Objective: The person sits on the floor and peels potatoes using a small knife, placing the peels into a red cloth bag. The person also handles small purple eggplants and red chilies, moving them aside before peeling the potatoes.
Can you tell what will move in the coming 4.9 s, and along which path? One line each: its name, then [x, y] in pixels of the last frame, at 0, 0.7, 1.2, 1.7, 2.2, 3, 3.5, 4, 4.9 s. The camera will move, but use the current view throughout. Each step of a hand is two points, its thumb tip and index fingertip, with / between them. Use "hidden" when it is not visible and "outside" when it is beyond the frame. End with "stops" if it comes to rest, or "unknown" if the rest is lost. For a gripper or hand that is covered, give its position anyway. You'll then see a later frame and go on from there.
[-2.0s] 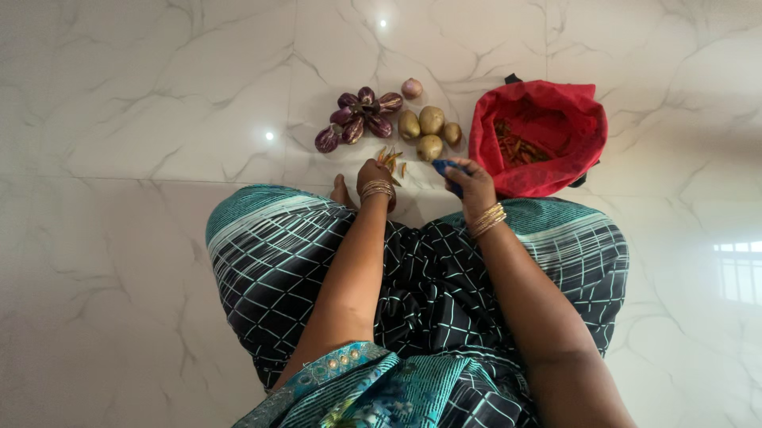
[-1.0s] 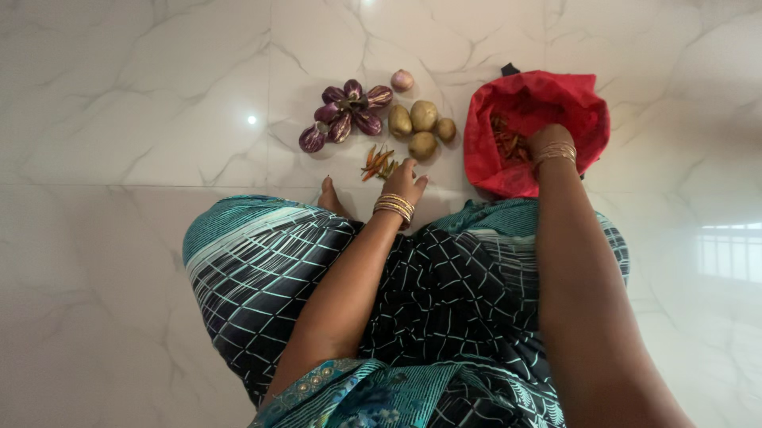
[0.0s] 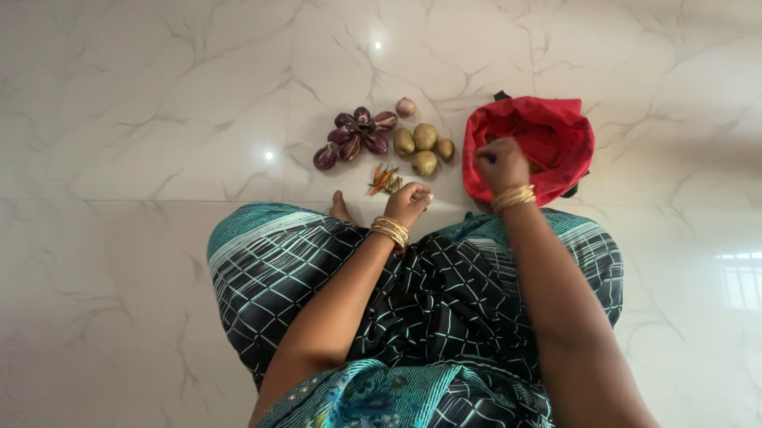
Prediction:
small blue cloth: [488, 157] [407, 202] [407, 201] [414, 196] [414, 201] [416, 191] [422, 188] [407, 202] [408, 197]
orange-red chili: hidden [398, 219] [391, 200] [401, 202] [406, 204] [400, 194] [408, 201] [397, 207] [388, 194]
left hand: [432, 197]/[430, 192] [404, 219]/[410, 220] [391, 209]/[396, 197] [397, 214]/[404, 201] [396, 211]/[405, 208] [388, 208]/[395, 199] [399, 213]/[409, 214] [396, 212]/[400, 211] [385, 205]/[390, 203]
right hand: [476, 159]/[481, 151] [405, 219]/[400, 212] [419, 210]/[410, 197] [427, 203]/[419, 192] [424, 200]/[414, 187] [422, 196]/[419, 185] [426, 192]/[425, 178] [411, 205]/[407, 193] [410, 205]/[411, 192]

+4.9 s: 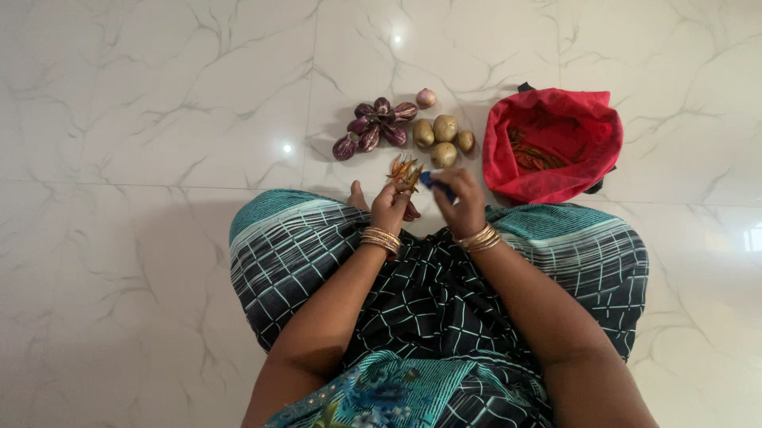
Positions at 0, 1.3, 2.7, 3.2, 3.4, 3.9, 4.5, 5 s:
small blue cloth: [432, 182] [409, 195] [434, 194] [433, 196] [441, 194] [439, 193] [426, 198] [431, 201]
orange-red chili: [411, 181] [418, 183] [426, 183] [428, 185] [422, 196] hidden hidden [414, 196]
left hand: [408, 192]/[412, 190] [409, 191]/[415, 194] [421, 196]/[417, 199] [422, 200]/[415, 199] [426, 207]/[419, 205] [425, 201]/[420, 203] [421, 205]/[421, 205] [412, 189]/[412, 193]
right hand: [435, 190]/[435, 176] [416, 206]/[411, 194] [422, 196]/[421, 193] [423, 197]/[422, 194] [428, 190]/[427, 190] [423, 196]/[422, 193] [421, 205]/[420, 189] [420, 210]/[425, 202]

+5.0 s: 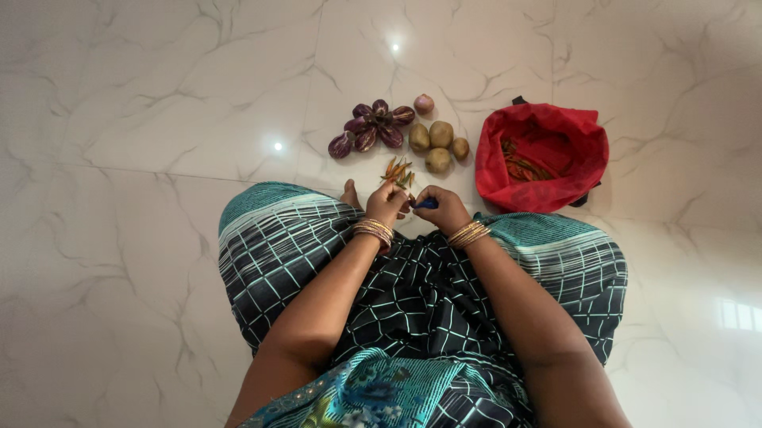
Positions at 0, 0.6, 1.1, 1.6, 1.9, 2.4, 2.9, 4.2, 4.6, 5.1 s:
small blue cloth: [425, 204] [430, 196] [435, 195] [437, 195] [459, 183] [442, 174] [511, 146] [641, 88] [578, 96] hidden
red cloth bag: [542, 157] [542, 157] [542, 157] [542, 157] [542, 157] [542, 157] [542, 157] [557, 138] [551, 128] [565, 128]
orange-red chili: [408, 199] [410, 197] [415, 200] [416, 200] [438, 191] [419, 172] stops
left hand: [407, 191]/[407, 195] [407, 191]/[404, 192] [423, 206]/[415, 205] [422, 206]/[416, 202] [430, 213]/[424, 211] [438, 225]/[429, 219] [445, 221]/[437, 216] [449, 223]/[443, 217] [448, 226]/[441, 218] [453, 228]/[448, 217]
right hand: [414, 212]/[419, 205] [419, 202]/[423, 196] [423, 196]/[421, 193] [423, 197]/[422, 194] [442, 182]/[446, 181] [431, 173]/[434, 166] [506, 155]/[510, 135] [646, 99]/[644, 88] [588, 110]/[578, 103] [588, 109]/[586, 105]

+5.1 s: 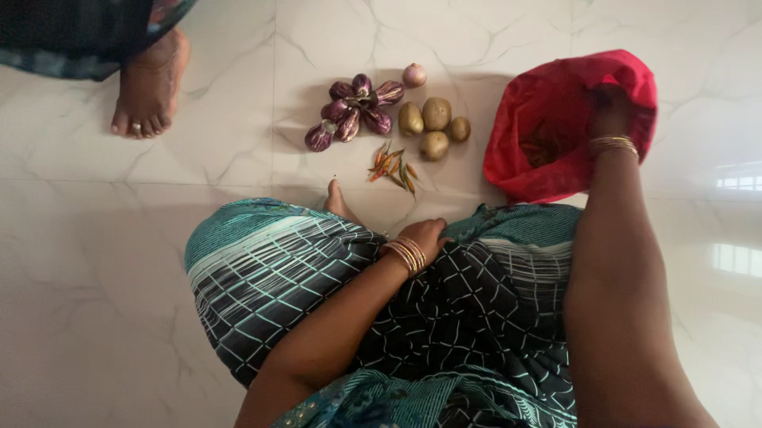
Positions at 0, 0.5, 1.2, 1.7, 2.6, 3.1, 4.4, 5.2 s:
small blue cloth: hidden hidden hidden [466, 182] [466, 181] [449, 178] [437, 177] [432, 192]
red cloth bag: [568, 125] [571, 132] [558, 144] stops
slender reddish chili: hidden hidden hidden [454, 188] [431, 181] [437, 183] [437, 191] [425, 181]
left hand: [449, 239]/[443, 227] [448, 239]/[441, 229] [447, 240]/[440, 229] [442, 189]/[441, 193] [424, 188]/[428, 183] [433, 195]/[434, 195] [436, 195]/[434, 198] [426, 190]/[428, 192]
right hand: [593, 98]/[590, 93] [584, 115]/[593, 119] [546, 130]/[558, 125] [465, 183]/[461, 183] [470, 197]/[463, 180] [456, 183]/[450, 174] [442, 188]/[438, 178] [434, 195]/[432, 187]

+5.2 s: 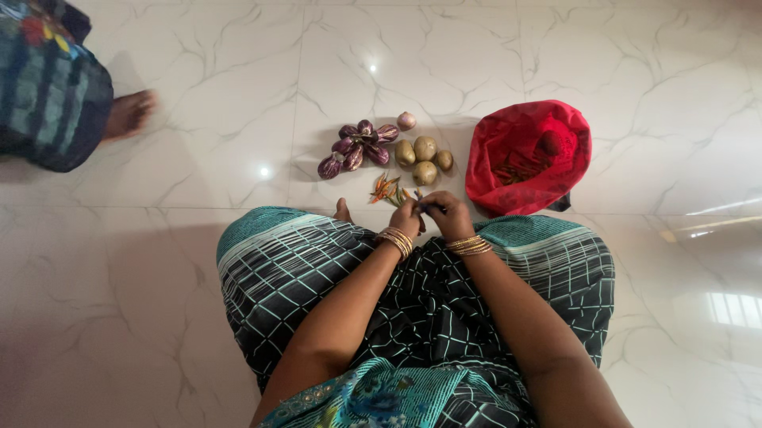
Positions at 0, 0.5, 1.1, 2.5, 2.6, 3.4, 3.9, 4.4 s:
small blue cloth: [425, 206] [432, 201] [430, 193] [425, 192] [420, 195] [432, 199] [432, 201] [439, 197]
left hand: [420, 207]/[422, 210] [424, 207]/[425, 212] [432, 209]/[427, 216] [432, 214]/[428, 215] [426, 208]/[422, 208] [433, 218]/[429, 219] [432, 220]/[428, 220] [426, 209]/[421, 213]
right hand: [427, 209]/[424, 201] [429, 204]/[427, 197] [433, 201]/[431, 194] [432, 203]/[426, 196] [427, 204]/[423, 199] [427, 203]/[432, 201] [428, 203]/[434, 203] [439, 196]/[445, 191]

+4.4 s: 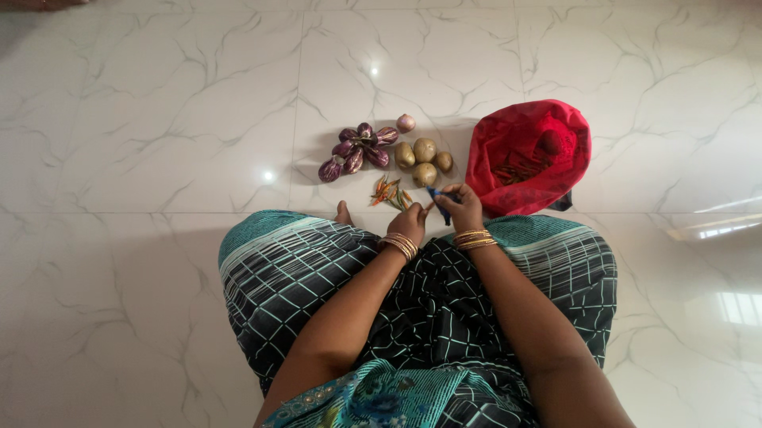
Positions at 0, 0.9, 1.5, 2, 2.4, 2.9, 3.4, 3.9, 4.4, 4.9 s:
small blue cloth: [439, 199] [436, 222] [436, 213] [436, 209] [435, 210] [435, 212] [436, 222] [434, 213] [436, 213] [440, 208]
right hand: [439, 197]/[445, 192] [427, 207]/[427, 209] [431, 202]/[431, 204] [434, 199]/[433, 202] [432, 200]/[430, 201] [428, 207]/[429, 209] [426, 210]/[425, 211] [430, 202]/[429, 207] [433, 200]/[431, 206] [428, 208]/[428, 212]

